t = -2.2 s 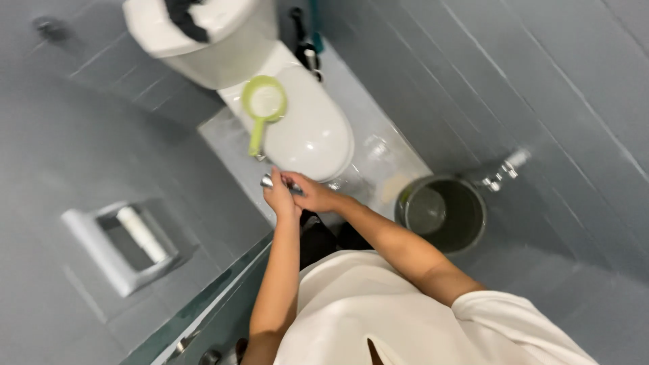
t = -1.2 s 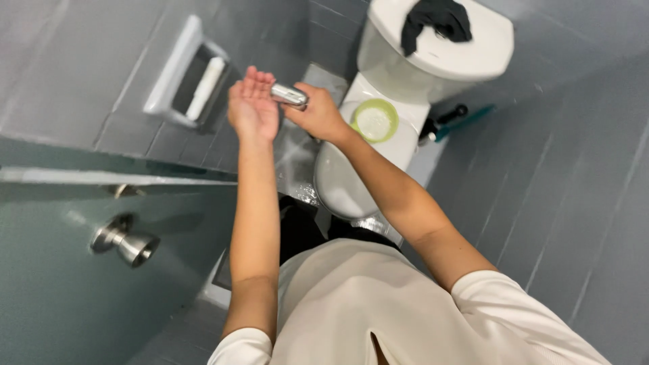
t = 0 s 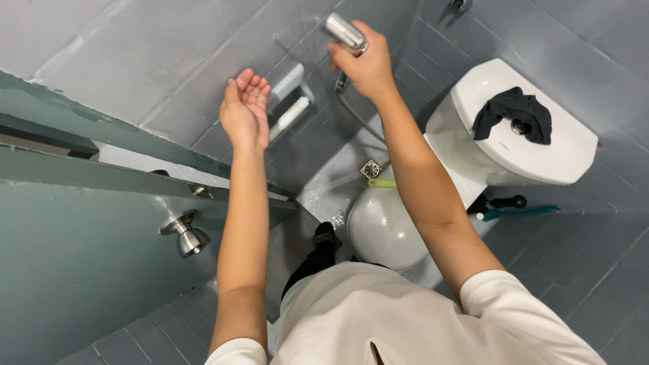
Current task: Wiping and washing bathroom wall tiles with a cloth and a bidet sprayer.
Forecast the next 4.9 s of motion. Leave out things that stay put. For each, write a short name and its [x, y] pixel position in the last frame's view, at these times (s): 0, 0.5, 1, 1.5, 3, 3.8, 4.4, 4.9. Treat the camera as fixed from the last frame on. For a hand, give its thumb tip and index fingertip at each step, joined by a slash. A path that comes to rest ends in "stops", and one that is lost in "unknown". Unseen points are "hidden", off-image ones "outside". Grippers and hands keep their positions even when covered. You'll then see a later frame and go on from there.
chrome bidet sprayer: [346, 36] [328, 85] [338, 81] [318, 99] [320, 110] [329, 132] [359, 100] [380, 96]
left hand: [229, 81]/[249, 72] [261, 78]/[274, 65] outside [286, 107]/[286, 88] [192, 14]/outside [296, 113]/[306, 110] outside [323, 53]/[325, 31]
right hand: [331, 51]/[333, 43] [318, 99]/[326, 97] [325, 95]/[334, 96] [310, 116]/[320, 114] [316, 122]/[323, 122] [325, 144]/[333, 138] [351, 108]/[355, 109] [365, 102]/[371, 104]

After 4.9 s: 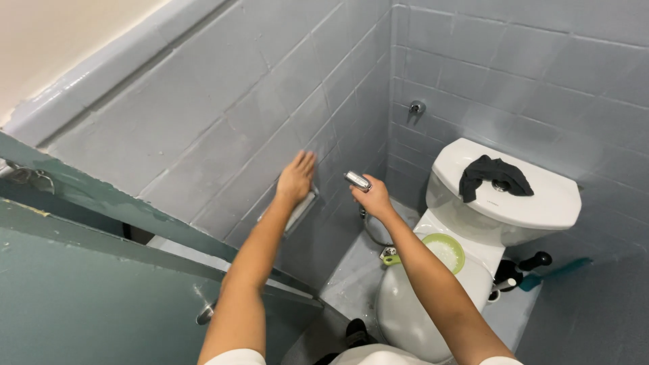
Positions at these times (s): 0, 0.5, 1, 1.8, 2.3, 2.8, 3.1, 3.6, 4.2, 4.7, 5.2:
chrome bidet sprayer: [359, 182] [347, 188] [378, 180] [348, 183] [357, 179] [359, 182] [333, 204] [298, 218] [272, 230] [269, 232] [306, 205]
left hand: [309, 160]/[309, 146] [302, 180]/[311, 175] [279, 184]/[288, 180] [276, 101]/[278, 73] [283, 85]/[287, 53] [303, 174]/[307, 162] [276, 162]/[285, 138] [287, 224]/[282, 208] [228, 243]/[229, 231] [249, 239]/[250, 232] [266, 203]/[265, 194]
right hand: [348, 189]/[354, 190] [337, 194]/[343, 195] [376, 177]/[379, 182] [344, 182]/[344, 182] [350, 181]/[349, 178] [347, 186]/[351, 182] [324, 216]/[327, 210] [293, 230]/[299, 223] [266, 243]/[273, 236] [265, 244]/[270, 236] [295, 216]/[302, 211]

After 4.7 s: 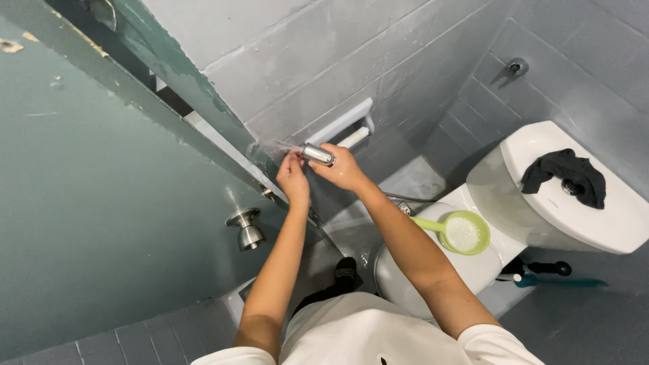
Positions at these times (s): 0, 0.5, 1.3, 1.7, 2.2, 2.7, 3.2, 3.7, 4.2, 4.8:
chrome bidet sprayer: [319, 155] [366, 139] [445, 109] [458, 40] [495, 38] [472, 67] [466, 68] [470, 63] [467, 70] [464, 52]
left hand: [293, 155]/[295, 148] [327, 123]/[328, 112] [408, 59]/[413, 51] outside [427, 32]/outside [398, 89]/[409, 75] [451, 3]/outside outside [457, 6]/outside outside
right hand: [311, 166]/[319, 160] [351, 147]/[359, 144] [428, 107]/[433, 110] [444, 47]/[448, 41] [476, 41]/[482, 33] [451, 67]/[458, 67] [446, 69]/[452, 70] [454, 68]/[457, 63] [451, 74]/[455, 69] [449, 54]/[454, 51]

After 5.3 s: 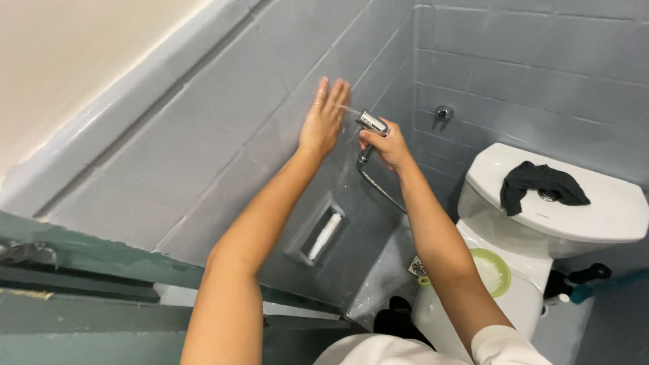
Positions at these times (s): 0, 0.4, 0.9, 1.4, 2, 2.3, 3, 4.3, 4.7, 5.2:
chrome bidet sprayer: [372, 127] [392, 127] [415, 128] [414, 113] [397, 157] [383, 168] [365, 189] [322, 245] [341, 232] [334, 224]
left hand: [339, 117]/[345, 92] [325, 72]/[326, 38] [345, 90]/[349, 59] [360, 129]/[366, 117] [363, 172]/[368, 159] [355, 188]/[359, 178] [334, 202]/[340, 180] [313, 265]/[306, 254] [323, 259]/[323, 260] [333, 253]/[314, 237]
right hand: [358, 133]/[365, 132] [379, 127]/[387, 129] [405, 125]/[409, 130] [401, 112]/[407, 117] [384, 159]/[387, 161] [373, 175]/[378, 174] [353, 198]/[359, 197] [322, 258]/[326, 250] [337, 246]/[342, 240] [331, 235]/[335, 230]

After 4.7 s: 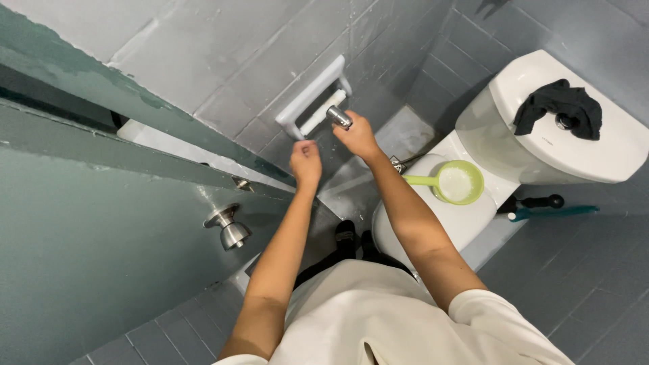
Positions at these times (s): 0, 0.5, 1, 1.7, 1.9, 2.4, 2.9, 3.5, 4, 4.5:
chrome bidet sprayer: [340, 118] [334, 107] [357, 101] [384, 38] [400, 15] outside outside outside outside outside
left hand: [312, 142]/[311, 143] [324, 139]/[308, 117] [347, 132]/[341, 106] [356, 63]/[359, 32] [362, 55]/[367, 25] [405, 13]/outside outside outside outside outside
right hand: [331, 131]/[338, 126] [327, 119]/[332, 114] [349, 109]/[355, 107] [376, 50]/[383, 47] [390, 25]/[395, 23] outside outside outside outside outside

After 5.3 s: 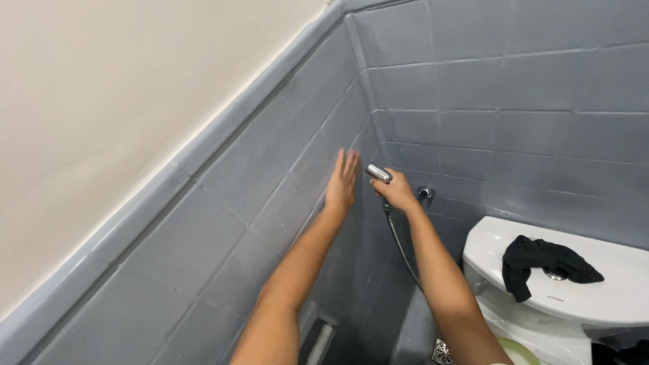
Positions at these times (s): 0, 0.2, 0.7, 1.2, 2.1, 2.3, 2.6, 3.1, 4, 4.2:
chrome bidet sprayer: [379, 175] [392, 180] [395, 170] [401, 168] [401, 154] [402, 156] [411, 164] [403, 171] [398, 151] [405, 150]
left hand: [355, 183]/[358, 165] [358, 188]/[362, 172] [359, 111]/[356, 84] [361, 156]/[377, 154] [360, 49]/[356, 31] [368, 108]/[368, 86] [376, 216]/[377, 206] [367, 159]/[382, 157] [367, 96]/[365, 78] [374, 153]/[374, 135]
right hand: [370, 184]/[374, 183] [383, 191]/[385, 191] [385, 178]/[387, 179] [392, 178]/[396, 177] [393, 162]/[394, 159] [390, 163]/[393, 164] [400, 171]/[402, 172] [396, 181]/[399, 179] [388, 160]/[394, 160] [393, 156]/[399, 157]

